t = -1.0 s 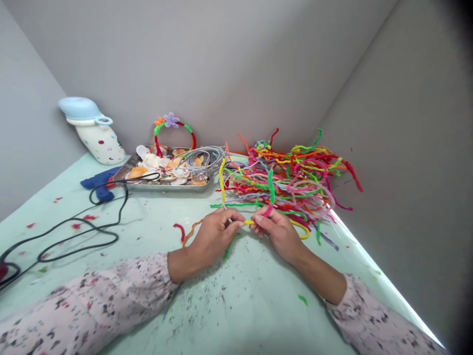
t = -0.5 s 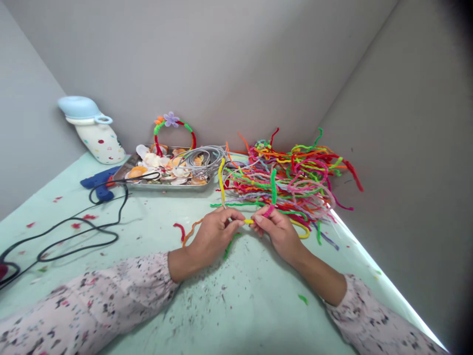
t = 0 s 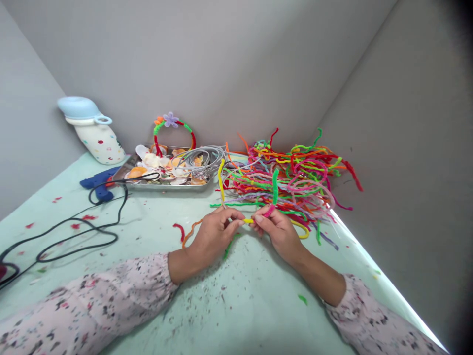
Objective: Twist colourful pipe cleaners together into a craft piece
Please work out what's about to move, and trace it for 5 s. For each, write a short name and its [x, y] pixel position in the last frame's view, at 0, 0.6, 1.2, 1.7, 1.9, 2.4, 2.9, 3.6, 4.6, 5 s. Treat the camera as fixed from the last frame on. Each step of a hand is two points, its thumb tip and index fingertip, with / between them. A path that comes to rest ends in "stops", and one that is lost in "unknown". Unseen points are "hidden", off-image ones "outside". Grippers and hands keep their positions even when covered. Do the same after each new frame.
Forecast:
wire hoop wrapped with green, pink and yellow pipe cleaners: [250, 221] [253, 215] [254, 214] [252, 218] [250, 217] [249, 218] [247, 219] [259, 203] [250, 217] [250, 220]
left hand: [240, 221]/[244, 222] [239, 217]/[240, 209] [240, 219]/[243, 210] [246, 220]/[248, 219] [247, 220]/[248, 218] [244, 217]/[244, 219] [242, 216]/[242, 218] [236, 216]/[236, 202] [244, 221]/[245, 224] [245, 222]/[245, 227]
right hand: [257, 216]/[256, 222] [261, 209]/[259, 213] [264, 209]/[262, 212] [259, 213]/[257, 216] [258, 213]/[256, 216] [256, 215]/[254, 220] [254, 223]/[249, 223] [268, 202]/[265, 202] [259, 209]/[254, 216] [257, 212]/[255, 219]

